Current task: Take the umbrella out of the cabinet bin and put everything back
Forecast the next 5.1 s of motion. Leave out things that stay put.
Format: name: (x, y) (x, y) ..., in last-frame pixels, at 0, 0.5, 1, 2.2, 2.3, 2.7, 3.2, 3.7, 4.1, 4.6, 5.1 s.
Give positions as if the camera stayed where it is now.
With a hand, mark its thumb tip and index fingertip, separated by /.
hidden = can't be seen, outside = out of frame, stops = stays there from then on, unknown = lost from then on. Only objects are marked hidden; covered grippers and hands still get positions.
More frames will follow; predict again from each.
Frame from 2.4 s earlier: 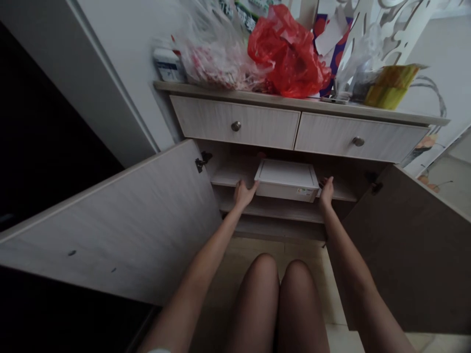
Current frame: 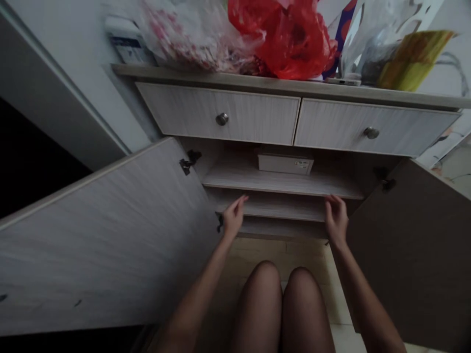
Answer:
light wood cabinet door: (118, 245) hidden hidden (237, 201) (237, 200) (237, 199) (235, 199) (233, 211) (233, 211) (236, 205) (224, 219)
light wood cabinet door: (416, 255) (403, 251) (391, 246) (343, 205) (343, 204) (342, 204) (341, 206) (353, 222) (353, 222) (344, 213) (361, 231)

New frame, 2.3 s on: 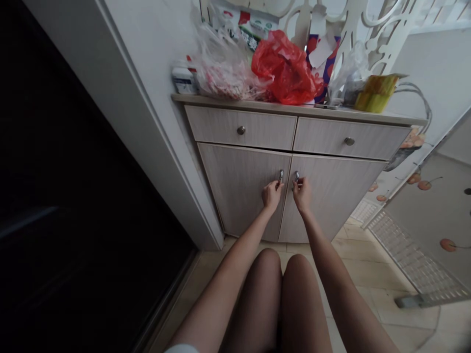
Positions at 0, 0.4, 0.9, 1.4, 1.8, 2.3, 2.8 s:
light wood cabinet door: (247, 193) (246, 193) (245, 193) (246, 196) (246, 196) (246, 196) (239, 202)
light wood cabinet door: (331, 198) (331, 198) (330, 200) (333, 204) (333, 204) (330, 202) (340, 212)
left hand: (282, 185)/(281, 184) (283, 181)/(282, 181) (284, 181)/(281, 178) (260, 184)/(262, 171) (269, 186)/(268, 174) (283, 182)/(284, 178) (258, 211)/(254, 205)
right hand: (295, 180)/(296, 183) (294, 176)/(295, 179) (292, 176)/(297, 176) (316, 191)/(318, 169) (306, 190)/(307, 173) (292, 180)/(293, 177) (317, 216)/(317, 210)

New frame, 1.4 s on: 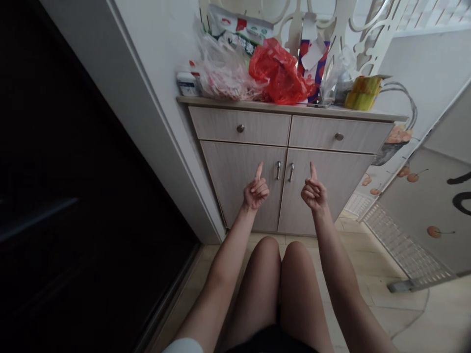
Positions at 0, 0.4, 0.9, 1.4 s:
light wood cabinet door: (324, 192) (324, 192) (323, 193) (330, 200)
left hand: (258, 176)/(260, 165) (267, 178)/(266, 168) (280, 176)/(281, 173) (257, 202)/(253, 196)
right hand: (308, 181)/(310, 162) (299, 182)/(301, 167) (288, 174)/(289, 172) (310, 204)/(310, 200)

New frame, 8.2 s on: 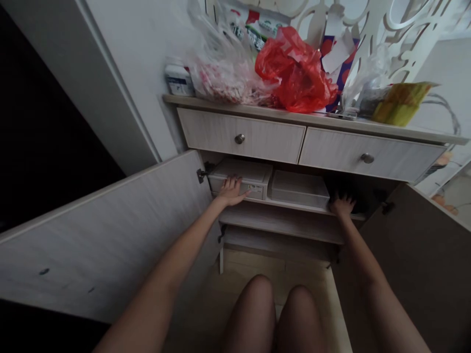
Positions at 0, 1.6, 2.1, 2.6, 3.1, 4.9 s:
plain navy folded umbrella: (347, 195) (355, 202) stops
patterned navy folded umbrella: (358, 199) (368, 205) stops
light wood cabinet door: (132, 243) (161, 247) (228, 226) (244, 213) (245, 208) (242, 217)
light wood cabinet door: (408, 270) hidden (349, 243) (340, 229) (342, 222) (347, 233)
left hand: (250, 190)/(240, 178) (104, 296)/(112, 292) (245, 252)/(249, 245) (281, 213)/(281, 212) (284, 203)/(284, 202) (269, 185)/(274, 209)

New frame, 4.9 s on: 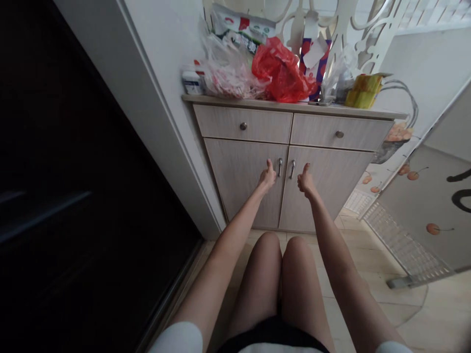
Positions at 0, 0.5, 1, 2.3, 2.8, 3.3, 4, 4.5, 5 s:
clear plastic bin: (290, 164) (290, 164) (290, 164) (290, 164) (290, 164) (290, 164) (294, 169) (287, 221) (285, 225)
light wood cabinet door: (249, 185) (249, 185) (249, 185) (221, 206) (184, 206) (172, 199) stops
light wood cabinet door: (325, 190) (325, 190) (325, 190) hidden (382, 223) (383, 217) stops
left hand: (267, 158)/(271, 176) (270, 163)/(274, 181) (275, 165)/(276, 178) (198, 209)/(205, 218) (144, 211)/(159, 212) (225, 180)/(221, 172) (274, 177)/(274, 180) (260, 233)/(263, 236) (259, 230)/(261, 223)

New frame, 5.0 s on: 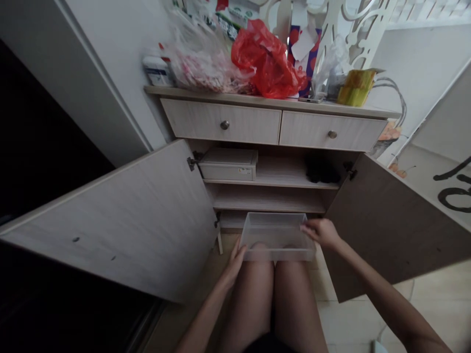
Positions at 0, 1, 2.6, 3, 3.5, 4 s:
black folded umbrella: (313, 170) (300, 178) (277, 221) (278, 223) (274, 218) (271, 218)
plain navy folded umbrella: (325, 171) (325, 171) (321, 170) (310, 179) (281, 229) (273, 232)
right hand: (302, 225)/(304, 226) (318, 193)/(317, 187) (317, 180)/(317, 176) (323, 186)/(324, 184) (305, 230)/(301, 227) (299, 233)/(294, 231)

